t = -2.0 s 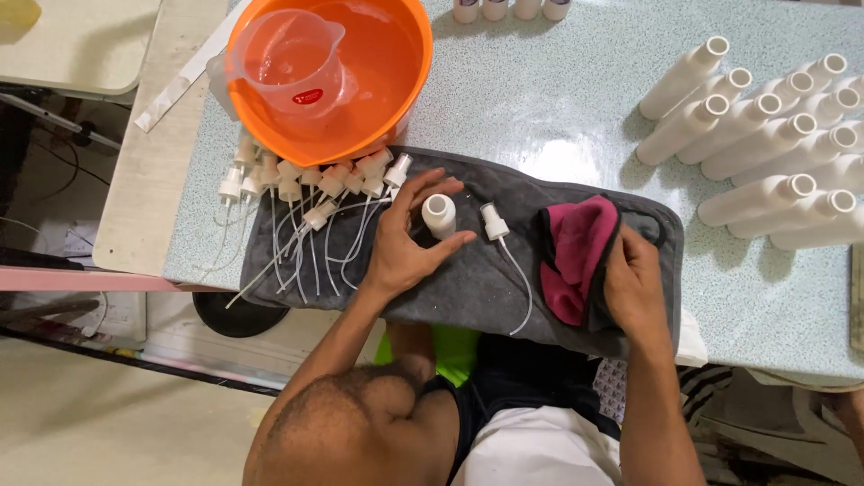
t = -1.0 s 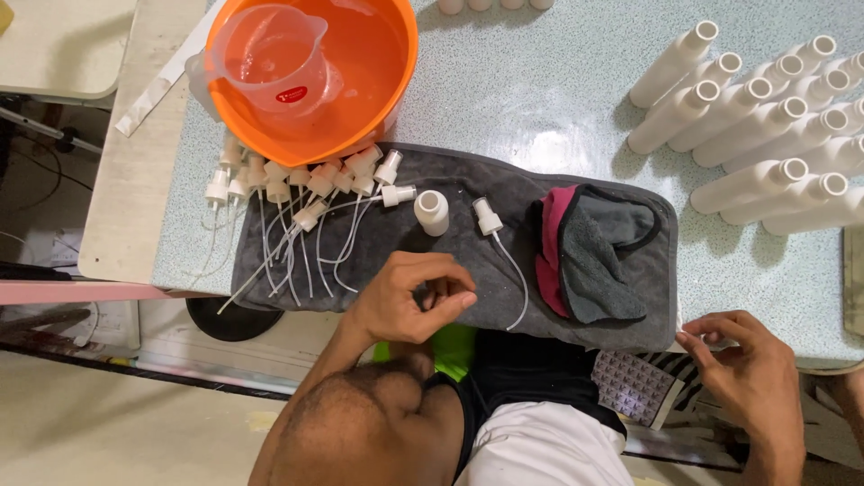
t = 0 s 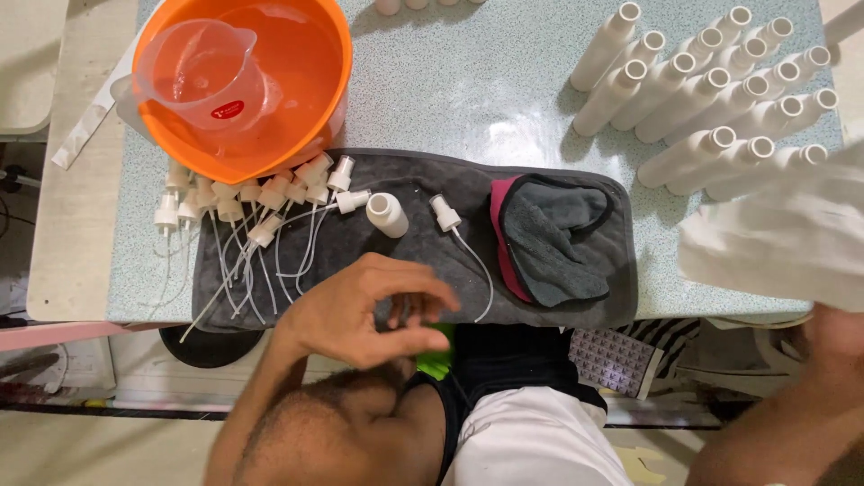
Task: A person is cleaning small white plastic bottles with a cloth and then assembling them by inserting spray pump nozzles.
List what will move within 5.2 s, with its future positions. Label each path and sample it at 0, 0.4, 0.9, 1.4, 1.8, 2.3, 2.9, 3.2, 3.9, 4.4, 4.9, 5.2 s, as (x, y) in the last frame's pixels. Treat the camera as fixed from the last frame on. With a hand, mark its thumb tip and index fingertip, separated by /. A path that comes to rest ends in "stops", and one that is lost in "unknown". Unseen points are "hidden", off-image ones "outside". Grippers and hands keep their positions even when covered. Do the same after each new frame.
white paper tissue: (639, 261) (563, 218) (464, 206) (409, 179) (387, 171) (447, 194) (474, 199) (461, 203) (480, 206) (477, 221) (463, 211) (468, 189)
white spray pump with tube: (447, 217) (447, 217) (447, 217) (447, 217) (447, 217) (481, 194) (519, 167) (515, 183) (526, 173) (597, 138) (633, 134) (481, 226)
small clear pump cap: (439, 203) hidden hidden hidden hidden hidden hidden hidden (547, 153) (635, 116) (582, 136) (555, 146)
left hand: (452, 342)/(460, 307) (527, 238)/(544, 227) (425, 184)/(419, 211) (385, 164)/(409, 127) (344, 171)/(388, 121) (386, 225)/(412, 190) (462, 219)/(473, 188) (468, 226)/(478, 213) (474, 222)/(476, 231) (469, 244)/(485, 249) (449, 241)/(458, 236) (465, 220)/(469, 168)

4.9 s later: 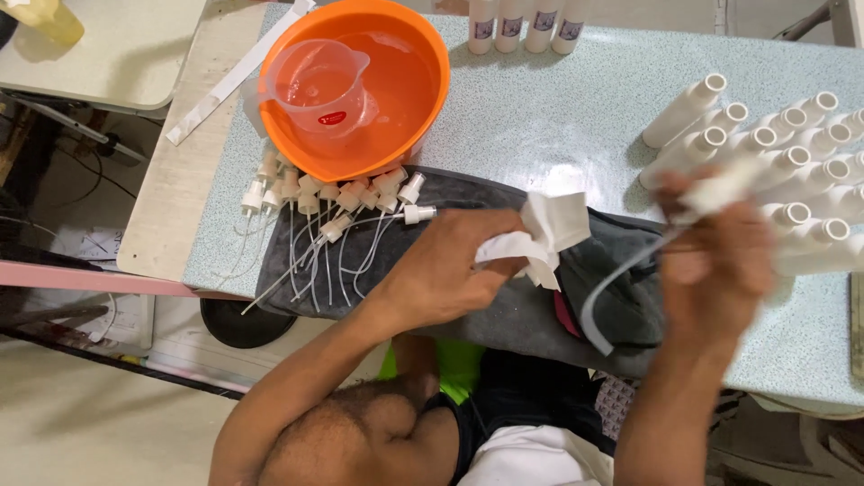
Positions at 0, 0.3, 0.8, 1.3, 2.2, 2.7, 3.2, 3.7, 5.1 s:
white paper tissue: (540, 236) (550, 218) (503, 192) (523, 219) (541, 245) (532, 242) (543, 245) (515, 212) (524, 250)
white spray pump with tube: (713, 193) (546, 255) (566, 218) (549, 201) (531, 279) (519, 271) (530, 266) (547, 268) (527, 289)
small clear pump cap: (658, 188) (629, 193) (586, 201) hidden hidden hidden hidden (537, 240) hidden
left hand: (516, 263)/(524, 260) (535, 246)/(550, 200) (475, 229)/(516, 190) (507, 225)/(531, 210) (531, 255)/(556, 238) (507, 252)/(550, 228) (514, 243)/(553, 238) (500, 218)/(539, 208) (537, 240)/(504, 282)
right hand: (712, 214)/(707, 188) (559, 246)/(544, 219) (560, 230)/(558, 198) (516, 245)/(568, 179) (540, 281)/(547, 190) (534, 273)/(534, 227) (537, 266)/(537, 202) (560, 271)/(530, 218) (514, 294)/(503, 324)

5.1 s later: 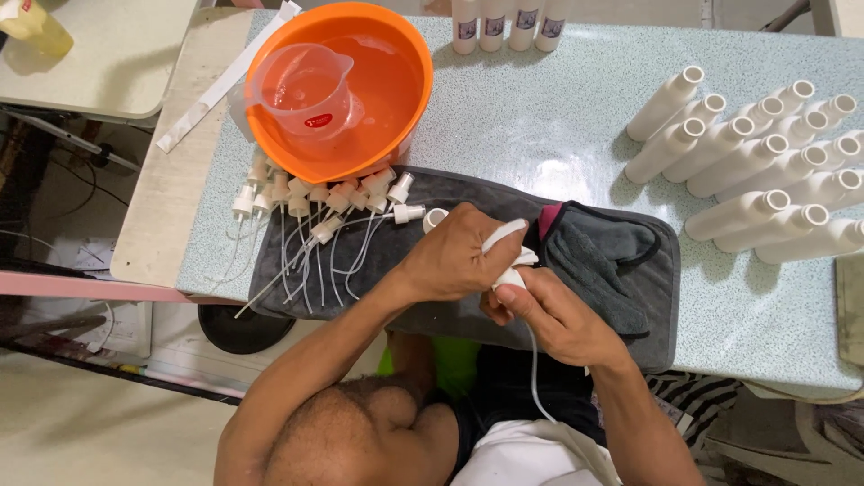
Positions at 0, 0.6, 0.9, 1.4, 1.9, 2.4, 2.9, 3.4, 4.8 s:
white paper tissue: (509, 243) (509, 218) (514, 224) (492, 198) (521, 237) (534, 251) (525, 240) (531, 208) (499, 226)
white spray pump with tube: (510, 281) (569, 225) (562, 220) (548, 224) (550, 246) (552, 270) (525, 260) (533, 242) (562, 198)
left hand: (521, 233)/(491, 275) (512, 230)/(502, 204) (494, 240)/(518, 203) (481, 196)/(505, 207) (488, 250)/(527, 231) (506, 245)/(541, 235) (502, 231)/(542, 231) (499, 211)/(527, 196) (527, 238)/(521, 208)
right hand: (500, 286)/(490, 317) (599, 215)/(540, 227) (589, 212)/(540, 201) (564, 216)/(524, 227) (496, 264)/(517, 265) (514, 265)/(509, 271) (547, 241)/(513, 262) (567, 223)/(524, 270) (596, 191)/(542, 203)

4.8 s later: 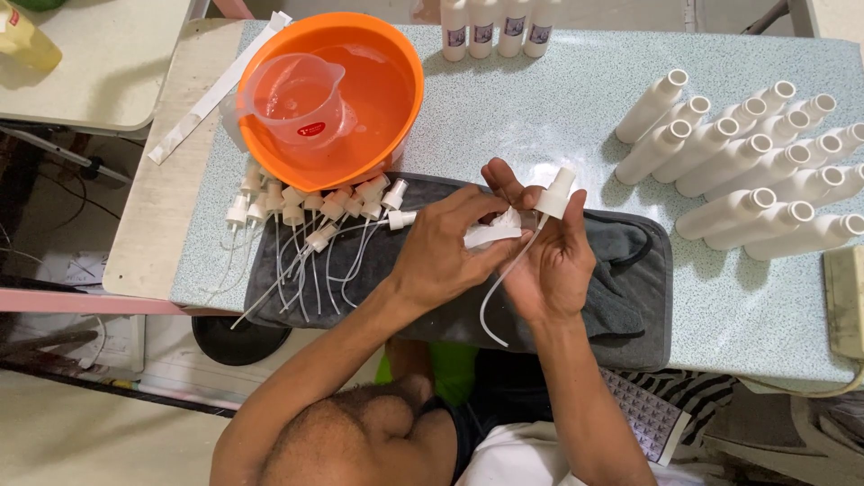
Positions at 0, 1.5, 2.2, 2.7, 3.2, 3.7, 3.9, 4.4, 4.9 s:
white paper tissue: (493, 229) (486, 246) (487, 245) (478, 242) (480, 233) (478, 242) (485, 243) (476, 239) (477, 251)
white spray pump with tube: (553, 200) (621, 243) (608, 244) (607, 255) (608, 247) (602, 248) (599, 241) (601, 281) (603, 276)
small clear pump cap: hidden (540, 242) (531, 233) (525, 239) (525, 235) (517, 239) (525, 238) (524, 244) (524, 262)
left hand: (521, 240)/(514, 211) (510, 234)/(517, 212) (505, 240)/(520, 230) (505, 241)/(502, 227) (506, 237)/(518, 224) (499, 240)/(507, 234) (505, 248)/(518, 240) (496, 246)/(502, 244) (498, 255)/(490, 251)
right hand: (586, 193)/(534, 205) (545, 244)/(593, 247) (536, 238)/(579, 249) (528, 249)/(576, 261) (533, 238)/(576, 251) (529, 243)/(573, 256) (538, 241)/(572, 251) (527, 255)/(573, 278) (521, 272)/(574, 280)

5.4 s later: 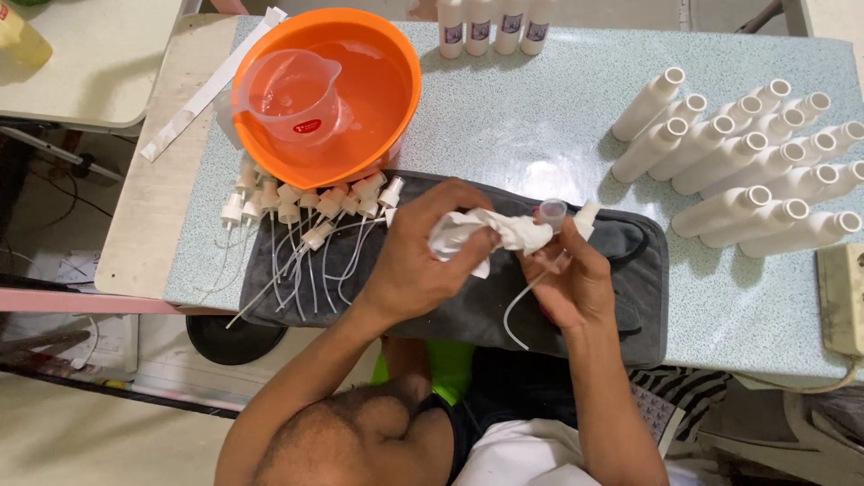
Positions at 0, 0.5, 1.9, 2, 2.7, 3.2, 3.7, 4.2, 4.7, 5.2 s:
white paper tissue: (486, 234) (501, 252) (502, 237) (513, 239) (526, 260) (525, 285) (506, 314) (500, 248) (409, 211) (402, 214)
white spray pump with tube: (582, 224) (559, 223) (613, 214) (589, 219) (581, 217) (631, 206) (761, 194) (622, 233) (577, 239) (499, 227)
small clear pump cap: (551, 215) (514, 202) (577, 207) (543, 203) (533, 191) (607, 187) (736, 155) (540, 232) (506, 245) (480, 249)
left hand: (492, 233)/(496, 222) (523, 257)/(515, 241) (504, 246)/(486, 239) (519, 249)/(504, 232) (544, 248)/(537, 225) (538, 269)/(521, 271) (515, 294)/(480, 292) (513, 227)/(527, 194) (395, 172)/(403, 152) (410, 186)/(416, 166)
right hand: (560, 222)/(561, 235) (528, 214)/(518, 206) (597, 205)/(575, 205) (565, 209)/(550, 212) (550, 202)/(551, 217) (622, 188)/(604, 190) (739, 168)/(718, 175) (542, 239)/(593, 243) (508, 254)/(548, 255) (488, 252)/(501, 240)

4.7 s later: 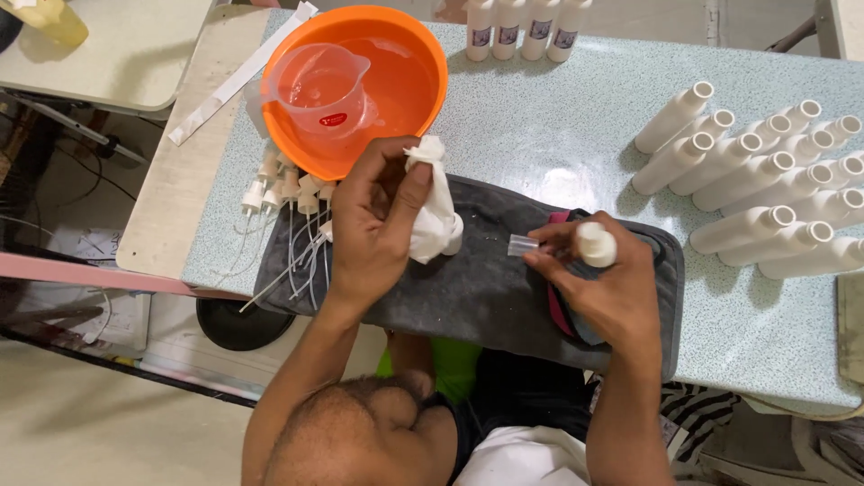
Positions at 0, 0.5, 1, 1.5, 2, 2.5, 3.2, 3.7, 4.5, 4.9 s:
white paper tissue: (431, 205) (422, 208) (476, 252) (488, 243) (490, 247) (478, 243) (484, 254) (484, 243) (542, 239) (559, 260)
white spray pump with tube: (595, 244) (516, 229) (586, 254) (581, 259) (569, 267) (593, 254) (587, 264) (540, 266) (501, 292) hidden
small clear pump cap: (522, 246) (495, 249) (500, 248) (506, 248) (514, 246) (522, 238) (524, 239) (522, 242) hidden hidden
left hand: (421, 166)/(429, 146) (433, 181)/(439, 162) (495, 239)/(502, 214) (515, 245)/(515, 218) (507, 226)/(512, 256) (489, 215)/(510, 227) (526, 250)/(522, 259) (520, 257)/(531, 233) (551, 210)/(560, 235) (621, 264)/(581, 260)
right hand: (524, 255)/(564, 259) (502, 253)/(517, 241) (508, 261)/(557, 266) (513, 256)/(555, 266) (503, 248)/(548, 273) (516, 244)/(564, 259) (509, 264)/(559, 267) (503, 265)/(527, 269) (478, 293)/(509, 308) (500, 291)/(530, 299)

